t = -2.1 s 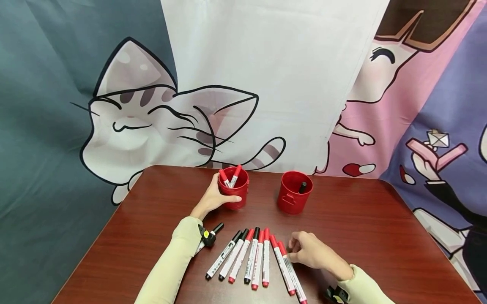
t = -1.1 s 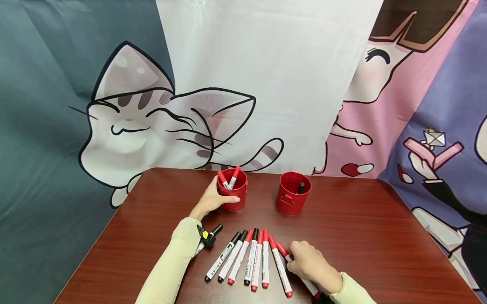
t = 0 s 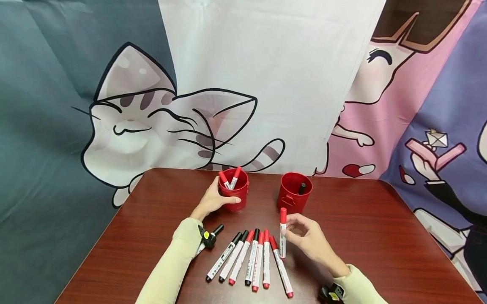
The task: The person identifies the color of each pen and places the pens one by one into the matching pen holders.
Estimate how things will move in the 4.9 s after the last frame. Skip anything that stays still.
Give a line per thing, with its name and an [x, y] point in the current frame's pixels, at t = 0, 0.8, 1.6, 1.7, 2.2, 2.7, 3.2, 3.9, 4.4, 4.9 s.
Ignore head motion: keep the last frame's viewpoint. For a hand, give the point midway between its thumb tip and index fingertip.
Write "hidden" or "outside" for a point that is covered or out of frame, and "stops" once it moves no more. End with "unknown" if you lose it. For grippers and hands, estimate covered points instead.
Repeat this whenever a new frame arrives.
red-capped white marker: [283, 233] [283, 219] [256, 199] [252, 194] [240, 174] [238, 172] [236, 179] [231, 183] [226, 182] [226, 182]
right hand: [283, 229] [282, 218] [255, 196] [252, 193] [239, 171] [237, 169] [235, 179] [234, 182] [243, 189] [251, 214]

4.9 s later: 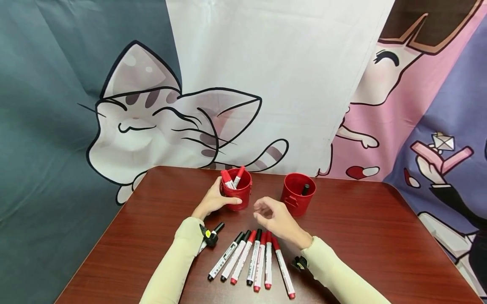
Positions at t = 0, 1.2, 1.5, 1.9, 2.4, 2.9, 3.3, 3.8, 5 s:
red-capped white marker: [284, 269] [284, 269] [284, 268] [285, 268] [284, 260] [282, 262] [279, 260] [276, 245] [269, 208]
left hand: [233, 188] [234, 187] [234, 185] [235, 185] [237, 182] stops
right hand: [254, 214] [278, 260] [279, 260] [280, 262] [280, 253] [278, 256] [275, 252] [273, 238] [268, 208]

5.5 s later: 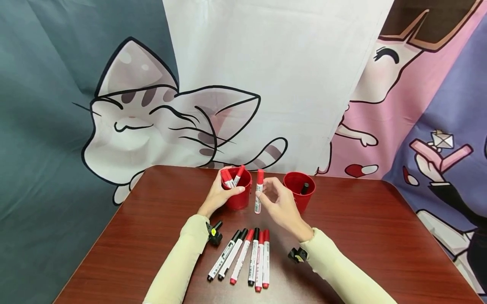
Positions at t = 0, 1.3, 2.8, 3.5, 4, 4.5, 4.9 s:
red-capped white marker: [259, 191] [250, 163] [244, 175] [243, 179] [233, 183] [229, 182] hidden
right hand: [258, 191] [250, 163] [243, 175] [243, 179] [243, 179] [251, 189] [253, 217]

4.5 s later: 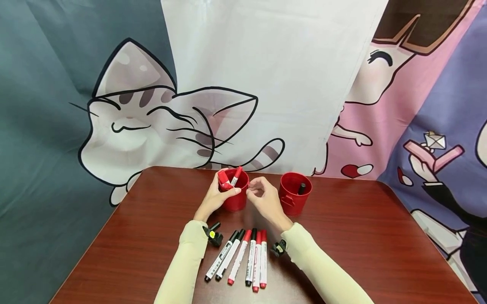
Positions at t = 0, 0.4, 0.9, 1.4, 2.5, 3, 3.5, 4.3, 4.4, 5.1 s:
red-capped white marker: [263, 259] [263, 259] [263, 259] [269, 265] [274, 263] [270, 256] [263, 241] [261, 223] [260, 219] [247, 186]
right hand: [249, 189] [250, 217] [260, 241] [267, 242] [270, 254] [265, 246] [259, 234] [259, 219] [258, 216] [244, 182]

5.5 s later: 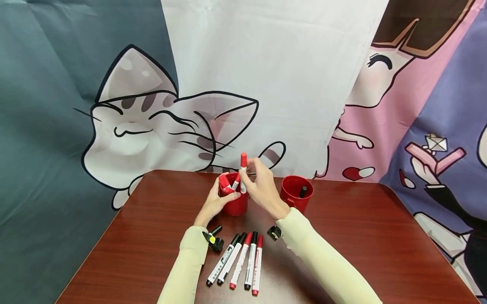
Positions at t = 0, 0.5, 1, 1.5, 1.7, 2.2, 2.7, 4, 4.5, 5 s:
red-capped white marker: [243, 173] [240, 175] [241, 180] [242, 182] stops
red-capped white marker: [258, 265] [258, 265] [258, 265] [258, 265] [258, 265] [258, 265] [258, 265] [274, 262] [264, 241] [256, 218]
right hand: [241, 168] [239, 170] [240, 178] [240, 179] [242, 179] [252, 194] [258, 233] [268, 250] [259, 227] [253, 209]

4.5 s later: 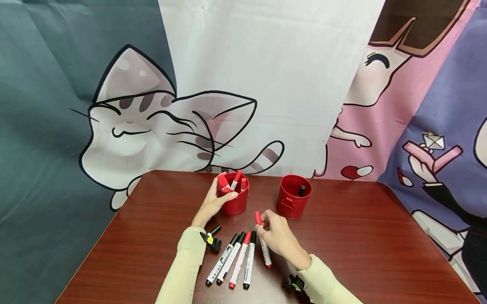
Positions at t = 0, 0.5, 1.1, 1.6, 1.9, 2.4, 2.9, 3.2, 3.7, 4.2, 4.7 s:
red-capped white marker: [263, 240] [255, 217] [244, 193] [241, 176] [241, 173] [238, 181] [241, 181] stops
right hand: [258, 227] [252, 209] [242, 184] [239, 168] [239, 165] [235, 177] [239, 182] [254, 179] [293, 169] [301, 180] [296, 185]

